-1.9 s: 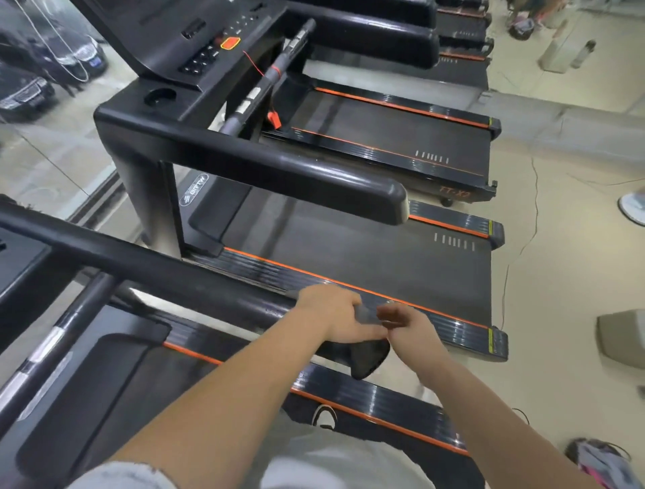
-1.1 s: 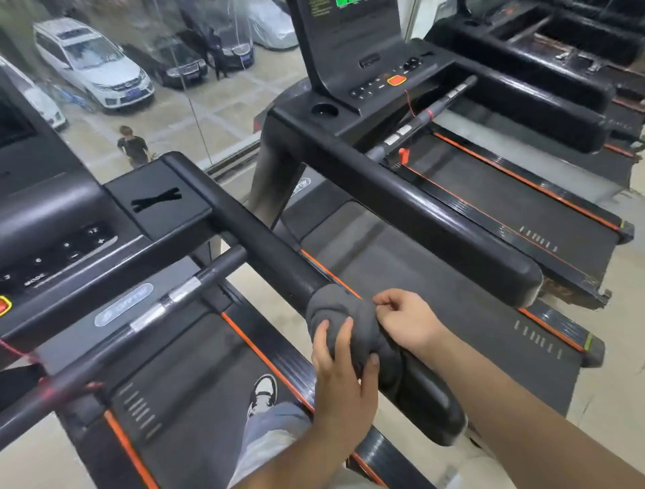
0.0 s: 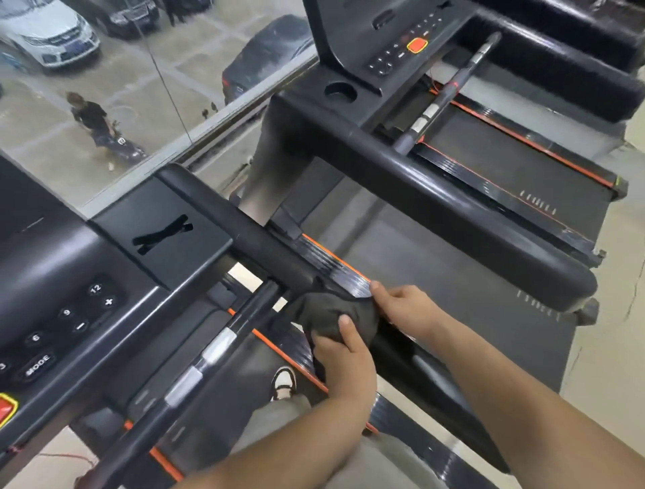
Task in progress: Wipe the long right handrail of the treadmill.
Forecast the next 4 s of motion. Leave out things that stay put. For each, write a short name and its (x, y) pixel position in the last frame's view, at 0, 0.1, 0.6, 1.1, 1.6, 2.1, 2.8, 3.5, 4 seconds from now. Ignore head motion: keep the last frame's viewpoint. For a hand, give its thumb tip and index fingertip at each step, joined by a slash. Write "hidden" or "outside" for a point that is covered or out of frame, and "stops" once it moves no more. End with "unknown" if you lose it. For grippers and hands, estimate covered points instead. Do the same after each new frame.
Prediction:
gray and green cleaning cloth: (331, 318) (332, 320) (423, 405) (427, 398) outside (514, 427) (417, 358) (295, 282) (361, 313)
left hand: (337, 311)/(328, 320) (334, 313)/(326, 327) (432, 407)/(411, 405) (446, 409)/(415, 407) (636, 475)/(601, 466) (496, 420)/(489, 410) (349, 329)/(358, 312) (269, 313)/(277, 293) (284, 323)/(292, 321)
right hand: (372, 281)/(388, 317) (378, 282)/(386, 320) (497, 381)/(518, 421) (552, 417)/(516, 427) (630, 466)/(601, 474) (505, 451)/(511, 416) (405, 382)/(413, 345) (299, 305)/(308, 268) (323, 328)/(349, 300)

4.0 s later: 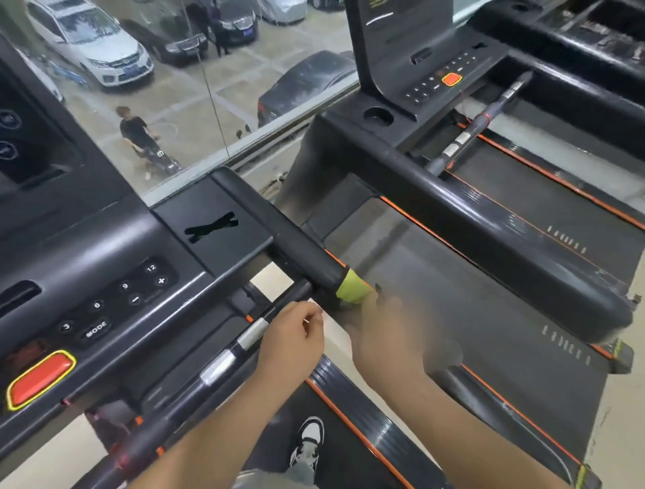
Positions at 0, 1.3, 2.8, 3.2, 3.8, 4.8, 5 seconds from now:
gray and green cleaning cloth: (388, 318) (496, 421) (434, 360) (521, 446) outside outside (620, 238)
left hand: (314, 318)/(322, 317) (460, 406)/(471, 408) (356, 405)/(370, 413) (429, 480)/outside outside outside/(632, 282) outside/(643, 261)
right hand: (350, 329)/(377, 305) (494, 450)/(505, 407) (384, 372)/(400, 344) outside/(521, 467) outside outside (638, 249)/outside

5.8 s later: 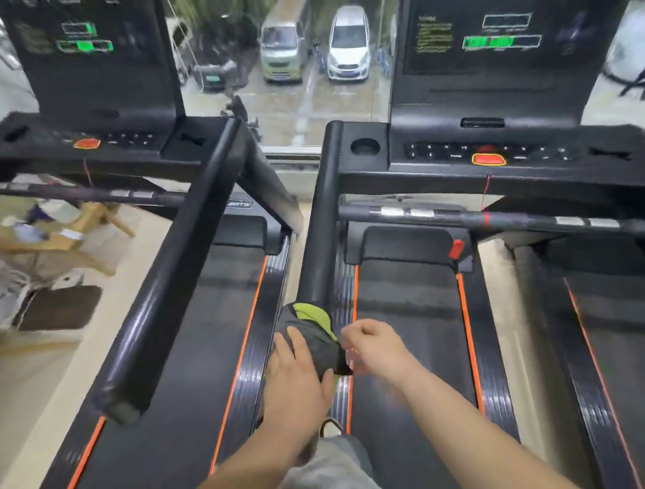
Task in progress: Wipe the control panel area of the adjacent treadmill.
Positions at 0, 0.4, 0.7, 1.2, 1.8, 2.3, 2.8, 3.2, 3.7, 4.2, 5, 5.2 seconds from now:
gray and green cleaning cloth: (310, 335) (315, 259) (348, 204) (360, 103) (365, 132) (375, 151) (369, 145) (374, 156) (370, 155) (350, 115) (371, 131) (369, 130)
left hand: (330, 365)/(288, 324) (313, 264)/(303, 266) (334, 196)/(338, 208) (366, 107)/(356, 111) (382, 146)/(370, 153) (380, 133)/(379, 145) (371, 147)/(369, 145) (381, 146)/(375, 152) (374, 136)/(372, 143) (365, 118)/(360, 124) (390, 137)/(389, 133) (380, 131)/(378, 125)
right hand: (352, 338)/(344, 344) (355, 242)/(350, 249) (356, 174)/(351, 201) (401, 145)/(392, 125) (401, 159)/(383, 121) (398, 163)/(381, 124) (399, 162)/(385, 109) (396, 155)/(386, 102) (395, 159)/(387, 117) (394, 160)/(387, 117) (395, 160)/(386, 111) (396, 160)/(387, 109)

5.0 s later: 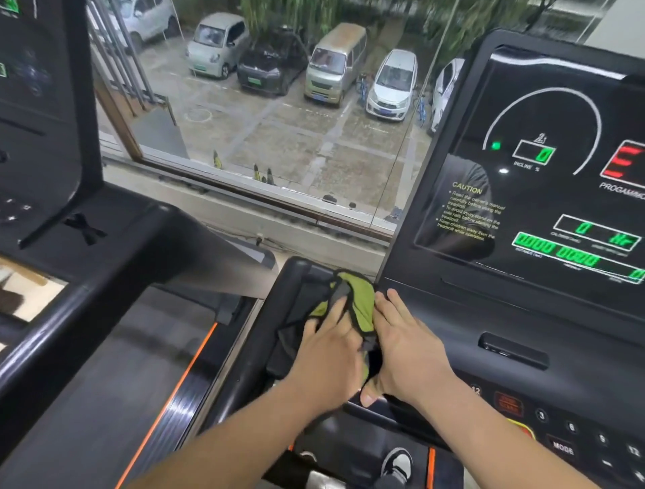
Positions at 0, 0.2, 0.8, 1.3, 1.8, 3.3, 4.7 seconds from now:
gray and green cleaning cloth: (338, 318) (342, 296) (327, 288) (345, 309) (343, 292) (266, 306) (262, 326)
left hand: (360, 351)/(366, 323) (356, 308)/(359, 288) (336, 318)/(340, 280) (339, 348)/(350, 328) (355, 316)/(358, 302) (294, 323)/(262, 299) (261, 361)/(250, 353)
right hand: (357, 396)/(369, 292) (358, 395)/(372, 290) (355, 392)/(369, 286) (356, 396)/(368, 286) (354, 397)/(371, 289) (326, 368)/(331, 269) (317, 369)/(328, 274)

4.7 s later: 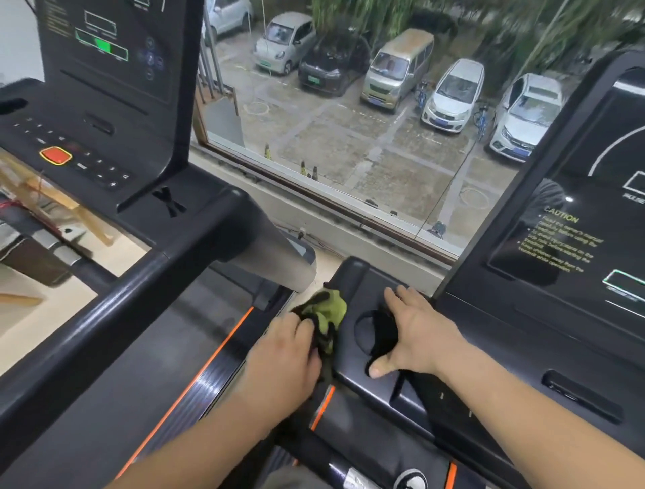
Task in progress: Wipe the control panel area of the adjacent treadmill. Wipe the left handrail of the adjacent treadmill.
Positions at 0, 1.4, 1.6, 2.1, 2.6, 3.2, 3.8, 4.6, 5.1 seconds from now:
gray and green cleaning cloth: (319, 319) (311, 344) (360, 377) (364, 396) outside (274, 420) (279, 411) (240, 477) (274, 414)
left hand: (315, 352)/(306, 341) (354, 353)/(343, 333) (393, 416)/(388, 399) (394, 444)/(395, 391) outside/(231, 478) (293, 427)/(258, 377) (294, 426)/(265, 370) (236, 478)/(217, 446) (277, 396)/(263, 383)
right hand: (368, 370)/(388, 279) (377, 392)/(389, 337) (419, 431)/(419, 368) (437, 449)/(429, 402) (339, 480)/(340, 427) (312, 487)/(329, 463) (312, 485)/(325, 456) (292, 469)/(309, 459) (299, 449)/(305, 443)

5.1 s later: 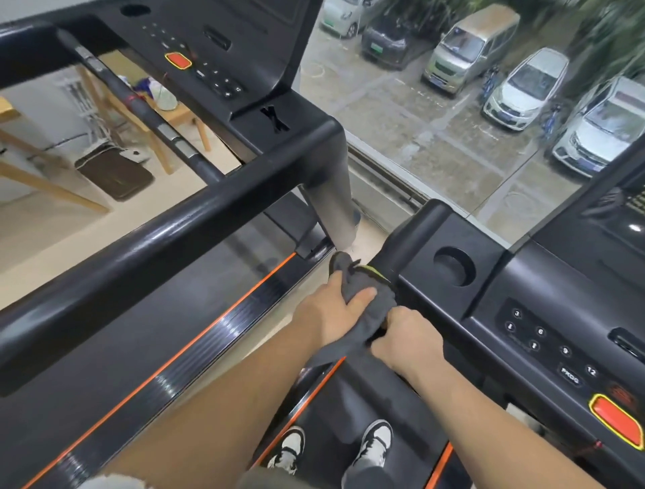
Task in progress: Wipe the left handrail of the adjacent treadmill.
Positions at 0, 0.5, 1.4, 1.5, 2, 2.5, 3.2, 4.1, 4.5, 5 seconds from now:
gray and green cleaning cloth: (358, 308) (349, 311) (283, 368) (282, 363) (293, 372) (310, 364) (258, 432) outside outside outside
left hand: (369, 289)/(346, 286) (349, 272)/(341, 289) (302, 417)/(293, 351) (304, 407)/(292, 344) (297, 396)/(279, 342) (329, 368)/(314, 319) (268, 430)/(230, 394) (177, 454)/(199, 451) outside outside
right hand: (378, 337)/(382, 335) (375, 345)/(382, 335) (372, 351)/(375, 350) (368, 353)/(374, 352) (348, 357)/(350, 332) (367, 408)/(362, 384) (313, 456)/(312, 430) (231, 488)/(208, 450) outside/(212, 437) outside/(215, 437)

